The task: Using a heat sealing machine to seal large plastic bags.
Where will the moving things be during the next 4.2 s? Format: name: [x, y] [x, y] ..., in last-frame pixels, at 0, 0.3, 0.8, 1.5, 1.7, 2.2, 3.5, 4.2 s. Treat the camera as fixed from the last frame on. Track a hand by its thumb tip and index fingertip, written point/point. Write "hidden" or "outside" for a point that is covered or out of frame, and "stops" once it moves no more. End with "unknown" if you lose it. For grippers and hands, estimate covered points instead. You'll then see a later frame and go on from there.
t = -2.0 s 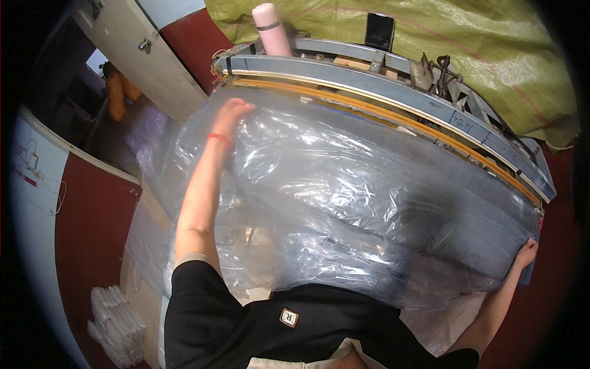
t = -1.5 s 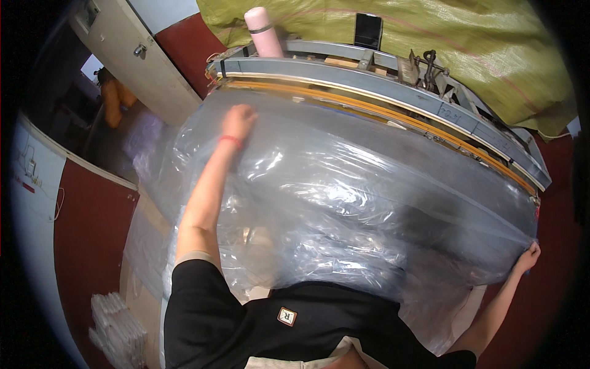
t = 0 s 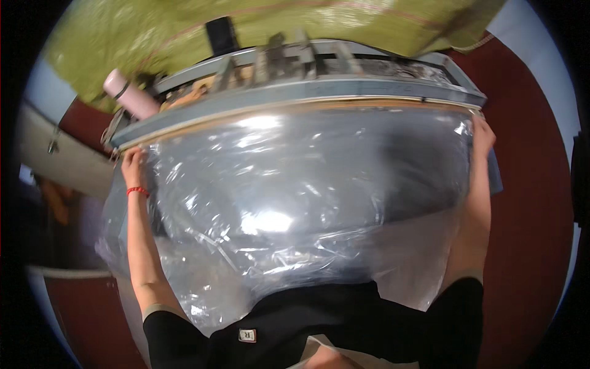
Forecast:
large clear plastic bag: [300, 198] [251, 228] [242, 252] [259, 237] [294, 225] [358, 222] [296, 246] [275, 220]
left hand: [137, 153]/[138, 152] [138, 192]/[139, 190] [168, 247]/[168, 247] [105, 179]/[94, 175] [135, 179]/[127, 175] [281, 149]/[281, 150] [114, 239]/[115, 238] [184, 181]/[179, 170]
right hand: [478, 115]/[475, 119] [487, 131]/[494, 126] [257, 164]/[263, 162] [504, 175]/[504, 179] [493, 169]/[496, 170] [492, 166]/[495, 170] [491, 160]/[492, 162] [493, 163]/[495, 167]

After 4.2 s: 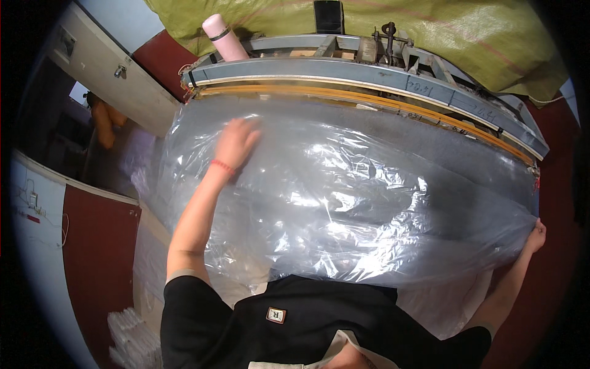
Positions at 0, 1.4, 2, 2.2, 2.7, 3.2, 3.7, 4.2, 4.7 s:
large clear plastic bag: [332, 203] [381, 182] [378, 186] [384, 191] [387, 197] [377, 179] [385, 179] [387, 192] [305, 218]
left hand: [257, 136]/[255, 124] [219, 90]/[217, 95] [219, 90]/[219, 90] [202, 98]/[200, 96] [198, 104]/[198, 102] [204, 102]/[205, 101] [207, 101]/[209, 103] [207, 108]/[209, 109] [202, 143]/[204, 141]
right hand: [538, 218]/[538, 224] [527, 157]/[527, 162] [531, 162]/[531, 163] [534, 176]/[539, 174] [533, 169]/[534, 169] [517, 148]/[517, 150] [527, 156]/[527, 158] [537, 177]/[536, 178] [322, 157]/[329, 121]

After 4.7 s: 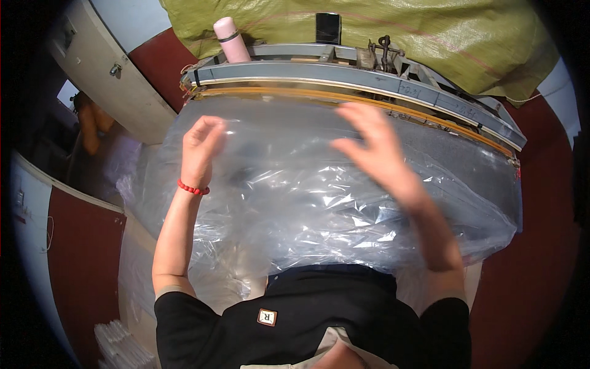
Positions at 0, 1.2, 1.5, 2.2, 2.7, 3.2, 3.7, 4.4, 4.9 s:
large clear plastic bag: [318, 203] [363, 195] [395, 203] [379, 220] [351, 200] [334, 200] [338, 201] [375, 177] [373, 177]
left hand: [222, 128]/[224, 127] [200, 106]/[188, 103] [207, 101]/[195, 96] [473, 216]/[474, 217] [197, 100]/[196, 96] [271, 141]/[267, 130] [265, 122]/[261, 116] [229, 88]/[228, 93] [216, 90]/[221, 99]
right hand: [338, 143]/[345, 112] [521, 208]/[523, 213] [518, 198]/[519, 204] [515, 196]/[517, 200] [517, 197]/[519, 201] [520, 198]/[521, 202] [536, 216]/[536, 216] [507, 154]/[508, 160] [512, 155]/[511, 157]

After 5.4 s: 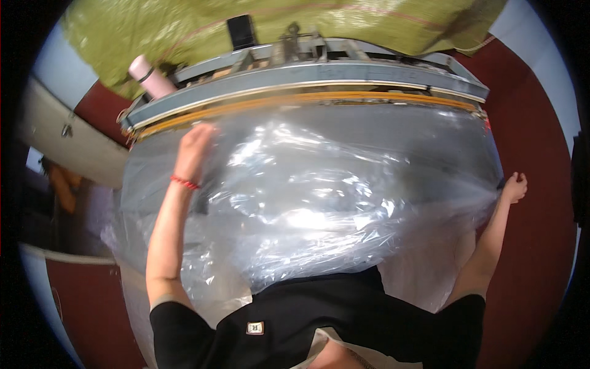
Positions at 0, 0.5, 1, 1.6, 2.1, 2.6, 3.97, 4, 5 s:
large clear plastic bag: [313, 203] [277, 219] [257, 225] [248, 210] [296, 210] [290, 207] [324, 174] [324, 174] [303, 193]
left hand: [211, 127]/[217, 133] [239, 146]/[238, 148] [281, 188]/[296, 185] [87, 181]/[87, 180] [185, 224]/[176, 207] [224, 155]/[217, 138] [167, 122]/[167, 127] [168, 121]/[168, 126] [168, 150]/[168, 149]
right hand: [517, 172]/[522, 176] [269, 150]/[262, 142] [311, 111]/[307, 110] [485, 140]/[483, 142] [506, 161]/[508, 162] [505, 159]/[507, 161] [466, 104]/[466, 108] [467, 105]/[468, 109] [507, 130]/[511, 128]

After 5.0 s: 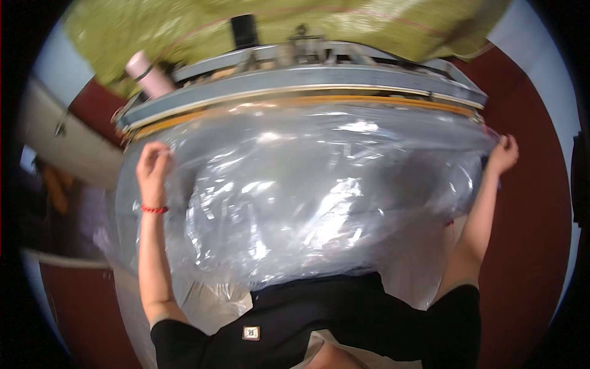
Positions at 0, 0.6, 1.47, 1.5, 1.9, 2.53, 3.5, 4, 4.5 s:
large clear plastic bag: [309, 198] [266, 214] [300, 210] [300, 209] [301, 208] [303, 211] [307, 209] [312, 188] [303, 189]
left hand: [166, 152]/[165, 151] [147, 185]/[140, 172] [212, 150]/[197, 139] [209, 144]/[201, 136] [199, 161]/[190, 146] [223, 160]/[216, 142] [219, 133]/[214, 130] [185, 116]/[187, 120] [169, 127]/[175, 127]
right hand: [504, 136]/[508, 134] [277, 129]/[281, 133] [438, 149]/[440, 150] [438, 149]/[440, 150] [437, 151]/[439, 152] [445, 161]/[446, 162] [449, 156]/[450, 158] [416, 99]/[417, 102] [414, 99]/[414, 105]

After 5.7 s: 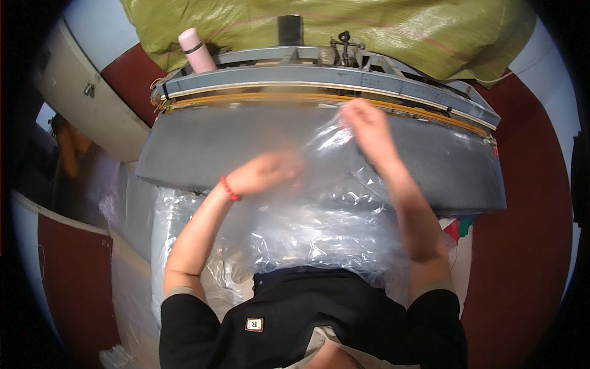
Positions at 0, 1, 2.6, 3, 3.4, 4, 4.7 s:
large clear plastic bag: [313, 208] [284, 186] [152, 239] [173, 206] [235, 186] [343, 197] [376, 192]
left hand: [294, 173]/[299, 174] [176, 133]/[160, 124] [125, 208]/[103, 181] [73, 194]/[73, 187] [142, 298]/[136, 290] [355, 152]/[361, 129] [415, 141]/[416, 136]
right hand: [346, 112]/[341, 116] [496, 169]/[500, 173] [178, 242]/[169, 228] [260, 69]/[256, 53] [381, 98]/[371, 91] [427, 223]/[420, 218] [422, 148]/[423, 149]

